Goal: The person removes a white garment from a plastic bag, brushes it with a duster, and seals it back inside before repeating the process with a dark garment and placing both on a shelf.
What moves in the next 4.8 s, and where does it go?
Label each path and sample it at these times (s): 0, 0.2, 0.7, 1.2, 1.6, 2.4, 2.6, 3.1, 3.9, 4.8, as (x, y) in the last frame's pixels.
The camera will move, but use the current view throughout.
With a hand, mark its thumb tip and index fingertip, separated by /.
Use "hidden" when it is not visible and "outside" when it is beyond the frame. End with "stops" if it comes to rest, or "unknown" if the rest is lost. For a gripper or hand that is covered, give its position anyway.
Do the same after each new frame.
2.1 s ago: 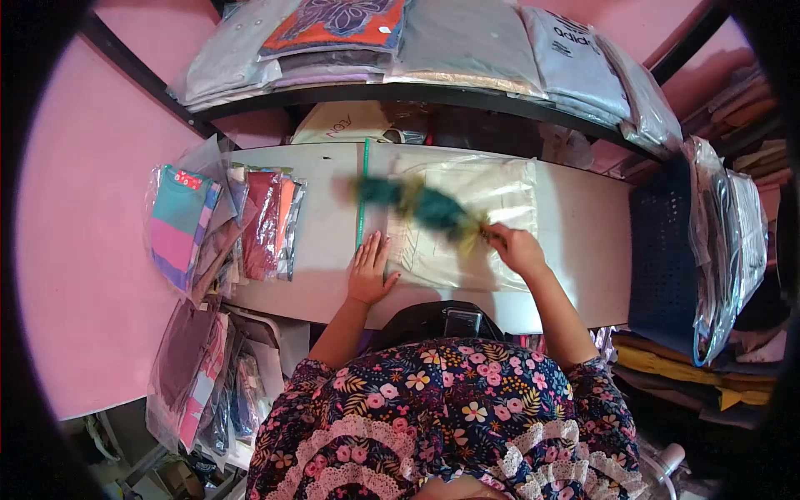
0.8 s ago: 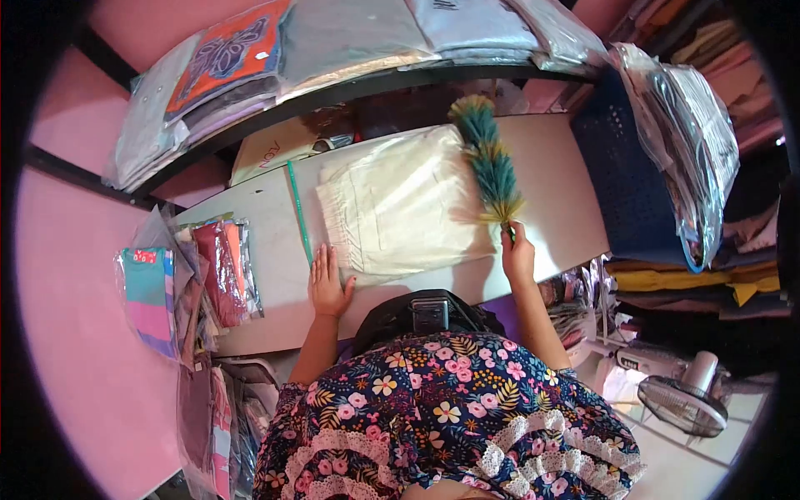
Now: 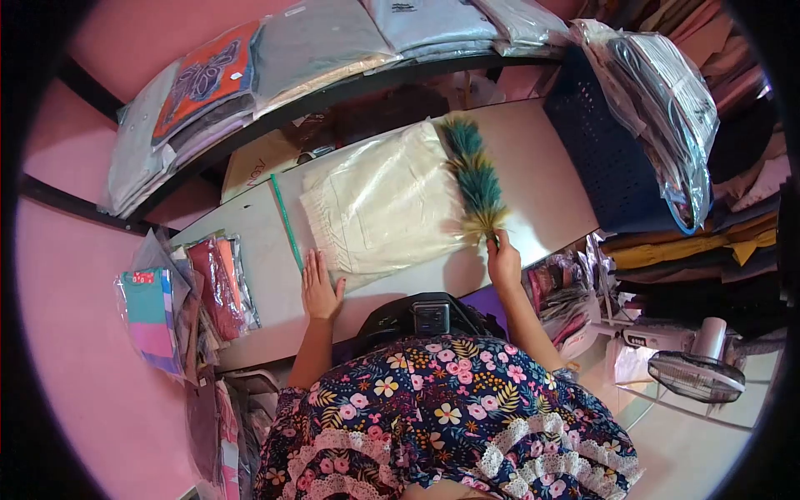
green and yellow feather duster: (478, 184) (383, 231) (418, 173) (490, 149) stops
cream garment in green-zip plastic bag: (378, 204) (378, 204) (378, 204) (378, 204) (372, 226) (277, 162) (290, 213) (328, 228) (324, 234) (325, 222)
right hand: (485, 247)/(488, 236) (452, 256)/(449, 242) (458, 227)/(462, 211) (448, 202)/(459, 186) (364, 172)/(365, 161) (347, 24)/(350, 12) (434, 179)/(425, 167) (445, 259)/(431, 255) (413, 260)/(407, 258) (398, 266)/(377, 250)

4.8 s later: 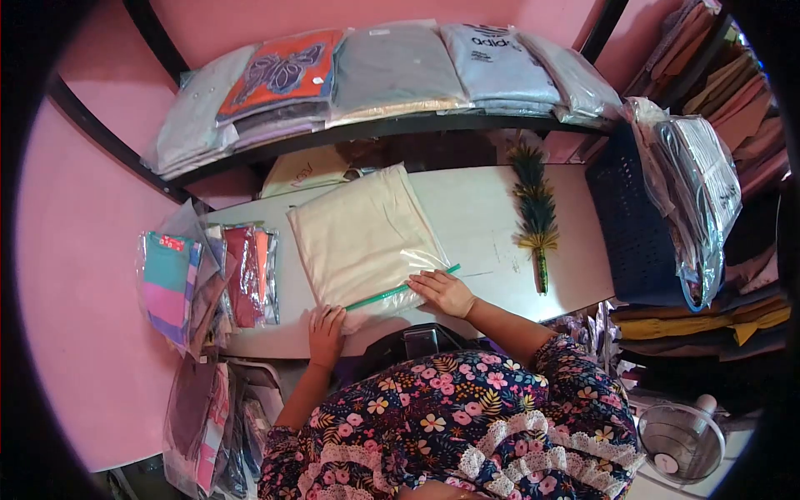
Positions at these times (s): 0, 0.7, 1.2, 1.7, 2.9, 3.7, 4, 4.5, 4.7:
cream garment in green-zip plastic bag: (368, 244) (363, 253) (368, 252) (346, 247) (193, 111) (190, 121) (185, 119) (187, 113) (187, 113)
left hand: (343, 334)/(343, 312) (342, 302)/(319, 287) (330, 284)/(316, 273) (308, 269)/(293, 257) (156, 160)/(162, 156) (157, 162)/(159, 159) (159, 164)/(159, 162) (143, 222)/(148, 208) (120, 253)/(123, 234)
right hand: (426, 299)/(410, 280) (413, 261)/(414, 250) (447, 274)/(435, 228) (397, 256)/(387, 211) (231, 41)/(238, 39) (225, 60)/(254, 25) (226, 66)/(226, 32) (303, 117)/(298, 104) (387, 181)/(383, 174)

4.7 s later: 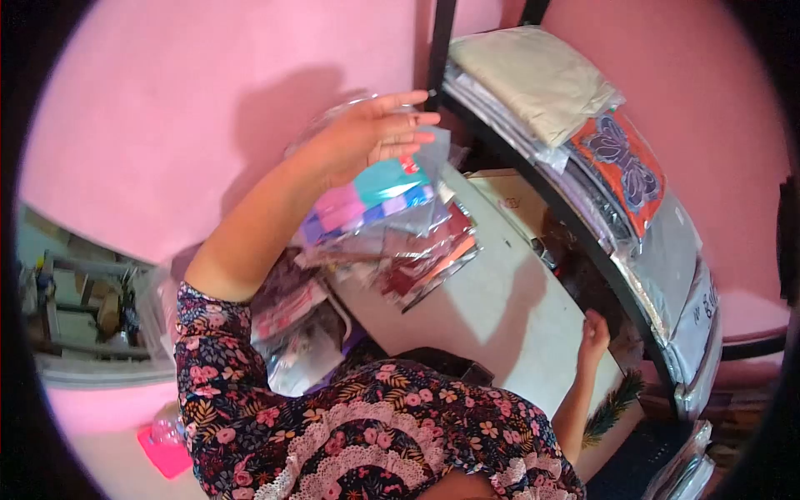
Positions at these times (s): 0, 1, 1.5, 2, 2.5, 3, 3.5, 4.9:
green and yellow feather duster: (604, 419) (604, 419) (604, 419) (604, 419) (604, 419) (604, 419) (604, 419) (570, 401)
white garment in printed plastic bag: (312, 352) (312, 352) (312, 352) (312, 352) (312, 352) (198, 420) (170, 445) (456, 353)
left hand: (413, 120)/(423, 101) (181, 438)/(173, 413) (197, 388)/(175, 371) (201, 350)/(187, 328) (201, 372)/(189, 365) (203, 373)/(200, 379) (164, 363)/(165, 356) (367, 308)/(366, 298)
right hand: (584, 321)/(586, 313) (521, 392)/(531, 376) (522, 401)/(531, 387) (521, 399)/(530, 388) (524, 397)/(532, 384) (523, 397)/(532, 385) (521, 399)/(531, 387) (529, 439)/(542, 437)

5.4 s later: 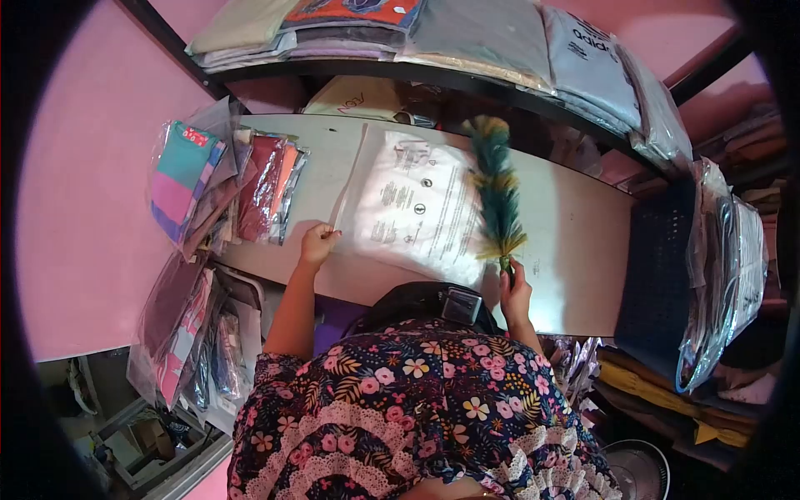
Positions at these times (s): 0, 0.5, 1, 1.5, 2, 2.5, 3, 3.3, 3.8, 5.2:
green and yellow feather duster: (499, 200) (403, 241) (405, 229) (457, 188) (398, 220) (465, 187) (537, 204) (475, 225) (501, 189) (446, 215)
white garment in printed plastic bag: (412, 203) (446, 199) stops
left hand: (337, 233)/(335, 234) (317, 241)/(319, 237) (306, 222)/(306, 211) (370, 240)/(359, 209) (372, 246)/(365, 221) (371, 241)/(367, 215) (367, 238)/(363, 212) (367, 240)/(362, 213) (365, 238)/(365, 216) (370, 235)/(372, 214)
right hand: (501, 278)/(507, 264) (466, 283)/(463, 265) (466, 271)/(462, 254) (476, 253)/(476, 236) (461, 248)/(457, 231) (508, 243)/(510, 227) (533, 265)/(538, 254) (516, 287)/(519, 273) (509, 260)/(514, 245) (499, 264)/(499, 248)

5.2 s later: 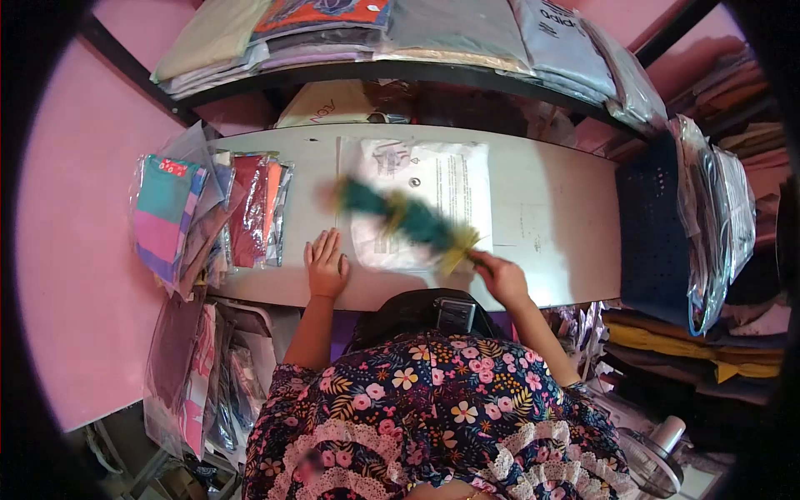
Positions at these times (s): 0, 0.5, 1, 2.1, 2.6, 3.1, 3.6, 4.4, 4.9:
green and yellow feather duster: (415, 221) (474, 229) (514, 205) (443, 170) (383, 196) (407, 189) (479, 188) (543, 200) (550, 201)
left hand: (342, 257)/(339, 235) (337, 260)/(335, 237) (336, 260)/(333, 236) (338, 258)/(335, 236) (337, 258)/(334, 236) (336, 259)/(334, 236) (335, 258)/(333, 236) (334, 257)/(331, 235) (353, 188)/(343, 183)
right hand: (477, 267)/(475, 250) (501, 299)/(504, 283) (509, 276)/(514, 262) (467, 241)/(469, 224) (441, 243)/(438, 225) (467, 235)/(464, 218) (503, 260)/(507, 245) (543, 262)/(551, 249) (469, 174)/(471, 176)

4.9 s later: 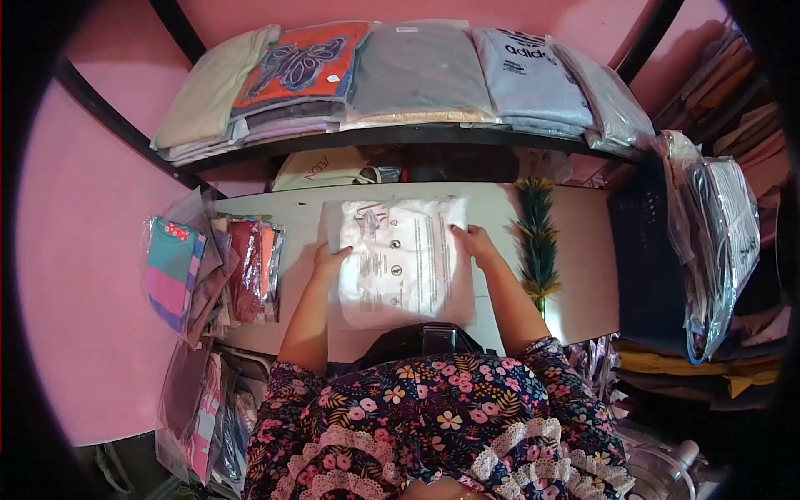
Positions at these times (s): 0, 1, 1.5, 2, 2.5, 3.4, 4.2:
green and yellow feather duster: (539, 247) (534, 232) (430, 232) (365, 289) (363, 306) (381, 215) (465, 227)
white garment in printed plastic bag: (401, 261) (404, 241) (387, 247) stops
left hand: (346, 246)/(338, 241) (330, 292)/(331, 293) (311, 291)/(308, 286) (312, 303)/(291, 287) (330, 304)/(301, 284) (329, 304)/(319, 287) (325, 306)/(317, 287)
right hand: (456, 228)/(460, 228) (526, 301)/(536, 291) (454, 308)/(456, 291) (427, 324)/(422, 307) (426, 320)/(421, 306) (418, 275)/(419, 260) (484, 298)/(489, 286)

